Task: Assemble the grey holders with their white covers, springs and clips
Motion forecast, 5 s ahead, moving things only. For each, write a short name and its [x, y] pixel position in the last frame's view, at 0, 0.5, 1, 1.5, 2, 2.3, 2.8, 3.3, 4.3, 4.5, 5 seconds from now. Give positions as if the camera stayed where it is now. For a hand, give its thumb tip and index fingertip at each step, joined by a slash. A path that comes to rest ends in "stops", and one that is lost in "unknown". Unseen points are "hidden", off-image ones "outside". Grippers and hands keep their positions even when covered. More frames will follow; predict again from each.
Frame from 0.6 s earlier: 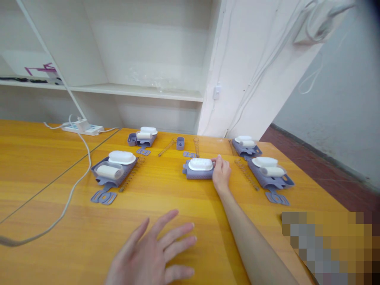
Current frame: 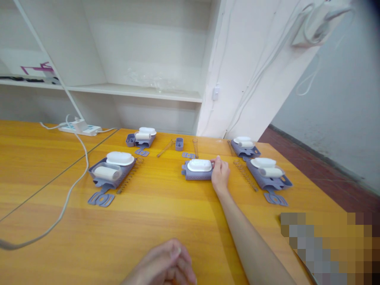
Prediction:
left hand: [176, 245]/[187, 263] [192, 237]/[188, 242] [188, 200]/[185, 206] [185, 195]/[183, 203] [183, 192]/[182, 199] [183, 192]/[182, 199] [181, 192]/[181, 199] [181, 193]/[181, 200] [181, 168]/[181, 173] [188, 157]/[187, 159] [199, 180]/[194, 159]

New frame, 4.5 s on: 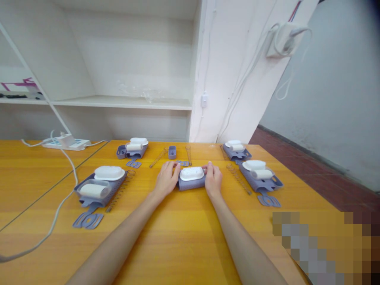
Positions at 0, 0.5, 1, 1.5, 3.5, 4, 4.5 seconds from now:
left hand: [180, 166]/[180, 168] [192, 189]/[187, 168] [192, 186]/[185, 169] [173, 165]/[176, 163] [171, 176]/[181, 167] [174, 171]/[175, 171] unknown

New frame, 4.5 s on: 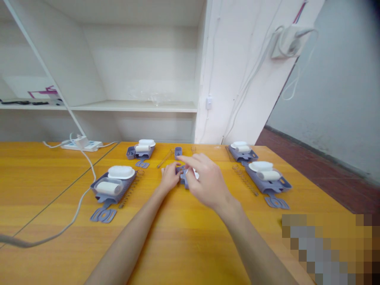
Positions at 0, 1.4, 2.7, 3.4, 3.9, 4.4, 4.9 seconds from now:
grey holder with white cover: [190, 177] [197, 175] [188, 162] stops
long metal spring: [194, 150] [191, 151] [210, 157] [219, 172] [218, 171] [220, 175] [216, 176]
right hand: [188, 191]/[178, 183] [193, 153]/[191, 149] [205, 167]/[201, 168] [200, 173]/[200, 172] stops

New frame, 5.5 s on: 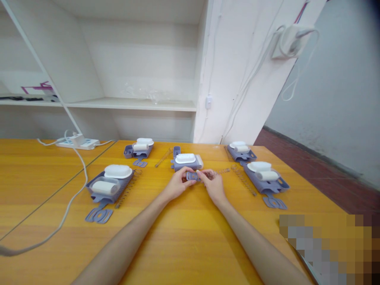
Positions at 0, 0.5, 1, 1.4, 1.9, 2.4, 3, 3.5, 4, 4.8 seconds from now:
long metal spring: [215, 172] [211, 177] [207, 176] [211, 174] [212, 170] [212, 171] [211, 171] [207, 175] [203, 178] [202, 178]
left hand: [197, 182]/[195, 174] [194, 177]/[194, 172] [193, 176]/[194, 173] [191, 171]/[192, 170] [194, 177]/[193, 168] [194, 177]/[193, 168] [194, 177]/[192, 167] [192, 176]/[191, 167] [192, 179]/[194, 168] [193, 179]/[195, 168]
right hand: [199, 171]/[200, 175] [194, 177]/[195, 171] [193, 180]/[192, 174] [193, 178]/[194, 175] [195, 175]/[196, 176] [195, 175]/[195, 174] [195, 176]/[194, 174] [192, 180]/[192, 174] [192, 180]/[193, 177] [192, 181]/[192, 178]

